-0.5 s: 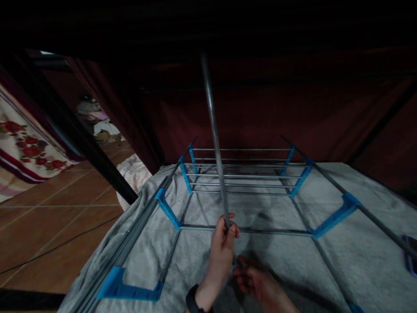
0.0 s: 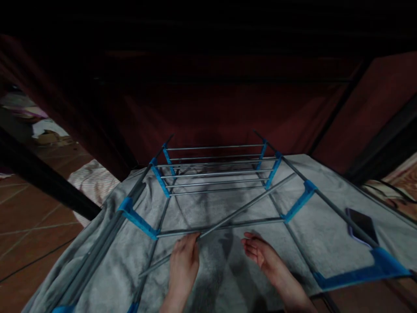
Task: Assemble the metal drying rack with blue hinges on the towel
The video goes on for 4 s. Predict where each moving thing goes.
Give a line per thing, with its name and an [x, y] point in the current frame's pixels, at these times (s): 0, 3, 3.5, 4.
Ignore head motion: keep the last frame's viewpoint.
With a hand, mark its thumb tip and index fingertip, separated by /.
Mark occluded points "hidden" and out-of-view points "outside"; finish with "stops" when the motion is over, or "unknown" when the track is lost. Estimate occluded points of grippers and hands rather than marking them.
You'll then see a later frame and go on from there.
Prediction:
long gray metal rod: [217, 226] [218, 245] [213, 244] [211, 244]
right hand: [248, 241]/[246, 237] [289, 226]/[297, 227] [290, 227]/[297, 223] [289, 228]/[296, 226]

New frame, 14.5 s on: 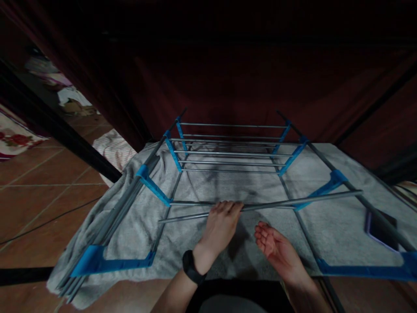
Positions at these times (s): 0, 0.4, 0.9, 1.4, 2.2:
long gray metal rod: [255, 207] [240, 218] [235, 223] [253, 223] [253, 224]
left hand: [238, 213]/[243, 207] [223, 222]/[233, 216] [219, 228]/[228, 221] [205, 229]/[216, 220] [206, 229]/[216, 222]
right hand: [264, 229]/[262, 225] [264, 229]/[263, 226] [268, 223]/[268, 221] [284, 223]/[284, 223] [283, 225]/[285, 227]

